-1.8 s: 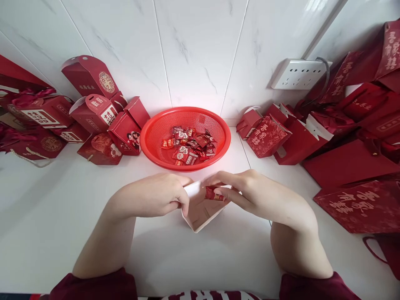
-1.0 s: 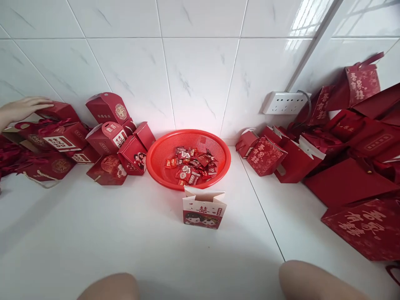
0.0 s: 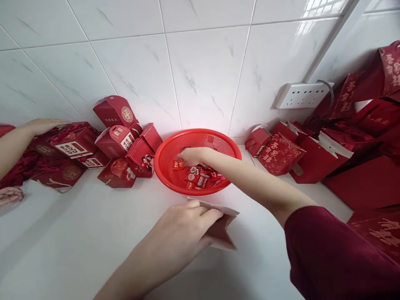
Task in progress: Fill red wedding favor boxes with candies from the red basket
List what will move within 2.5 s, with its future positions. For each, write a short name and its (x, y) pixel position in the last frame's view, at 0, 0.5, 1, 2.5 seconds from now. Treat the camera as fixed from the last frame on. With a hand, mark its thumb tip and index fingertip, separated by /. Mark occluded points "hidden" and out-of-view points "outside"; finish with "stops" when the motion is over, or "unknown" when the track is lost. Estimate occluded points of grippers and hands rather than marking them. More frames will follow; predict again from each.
red and white favor box with cartoon couple: (216, 223) (206, 208) (217, 210) (221, 235)
orange-red wrapped candy: hidden hidden (224, 174) (224, 215)
left hand: (217, 236)/(235, 218) (213, 224)/(222, 197) (218, 215)/(228, 192) (216, 212)/(227, 236)
right hand: (187, 166)/(182, 166) (180, 165)/(178, 163) (228, 175)/(227, 162) (237, 227)/(233, 240)

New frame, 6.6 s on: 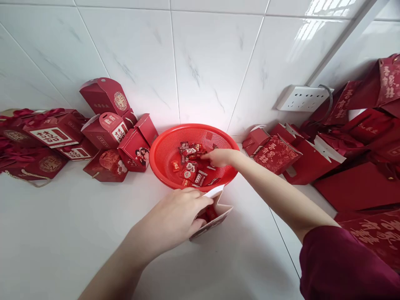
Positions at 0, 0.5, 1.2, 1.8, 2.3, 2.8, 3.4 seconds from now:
red and white favor box with cartoon couple: hidden (210, 213) (210, 214) (218, 208) (208, 204) (208, 204) (213, 208)
red and gold wrapped candy: hidden hidden hidden (203, 155) (206, 151) (208, 153) (246, 155)
right hand: (214, 163)/(203, 159) (214, 170)/(204, 163) (207, 164)/(195, 157) (206, 161)/(205, 160) (211, 155)/(212, 155) (213, 157)/(214, 157) (237, 169)/(233, 163)

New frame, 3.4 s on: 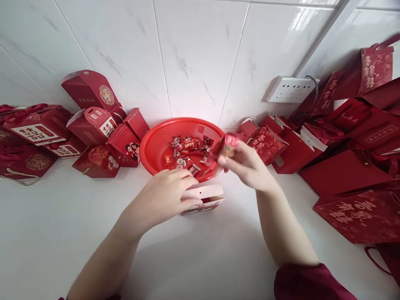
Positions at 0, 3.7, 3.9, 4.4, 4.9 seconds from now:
red and white favor box with cartoon couple: (203, 199) (194, 209) (194, 193) (191, 197) (195, 207)
red and white wrapped candy: hidden (195, 157) (215, 154) (213, 252) (226, 274)
left hand: (200, 194)/(194, 192) (191, 191)/(190, 206) (186, 183)/(185, 201) (181, 188)/(160, 206) (188, 201)/(169, 219)
right hand: (219, 160)/(216, 155) (196, 162)/(194, 160) (214, 163)/(213, 154) (219, 246)/(214, 253) (231, 269)/(223, 277)

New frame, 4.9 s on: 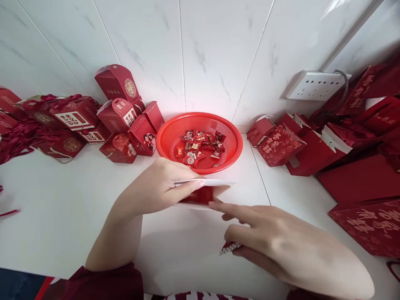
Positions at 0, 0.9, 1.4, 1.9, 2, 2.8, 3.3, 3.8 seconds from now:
left hand: (200, 181)/(182, 195) (209, 169)/(192, 175) (209, 169)/(192, 176) (203, 190)/(195, 186) (202, 185)/(195, 185) (207, 180)/(190, 180) (208, 181)/(191, 184) (204, 187)/(194, 194)
right hand: (235, 243)/(227, 249) (215, 176)/(210, 178) (212, 175)/(213, 181) (224, 186)/(220, 174) (224, 183)/(220, 181) (226, 179)/(220, 187) (217, 187)/(225, 193) (217, 191)/(235, 203)

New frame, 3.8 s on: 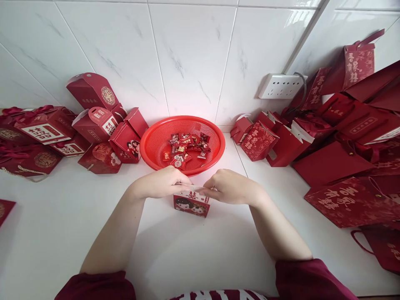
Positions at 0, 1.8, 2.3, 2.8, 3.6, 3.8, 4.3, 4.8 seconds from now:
red and white favor box with cartoon couple: (192, 202) hidden hidden (117, 168) (113, 163) stops
red floral favor box with gold characters: (258, 142) (258, 142) (258, 142) (258, 142) (258, 142) (258, 142) (258, 142) (253, 163)
right hand: (201, 191)/(219, 201) (222, 174)/(221, 181) (221, 173)/(221, 179) (223, 173)/(222, 178) (330, 154)/(324, 157) (330, 148)/(321, 148) (269, 138)/(266, 135) (267, 142)/(260, 141)

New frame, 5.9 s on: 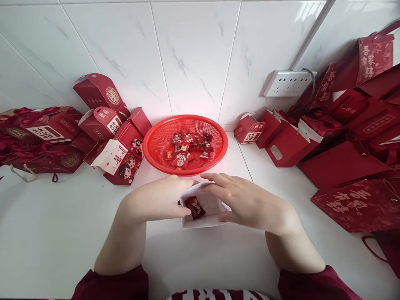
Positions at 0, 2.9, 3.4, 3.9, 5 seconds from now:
red floral favor box with gold characters: (204, 206) (178, 216) (188, 202) (192, 188) (193, 195)
dark red candy with white label: (194, 208) hidden hidden (214, 157) (204, 165)
left hand: (187, 209)/(199, 201) (210, 214)/(209, 218) (197, 177)/(190, 189) (185, 169)/(173, 180) (193, 169)/(180, 177)

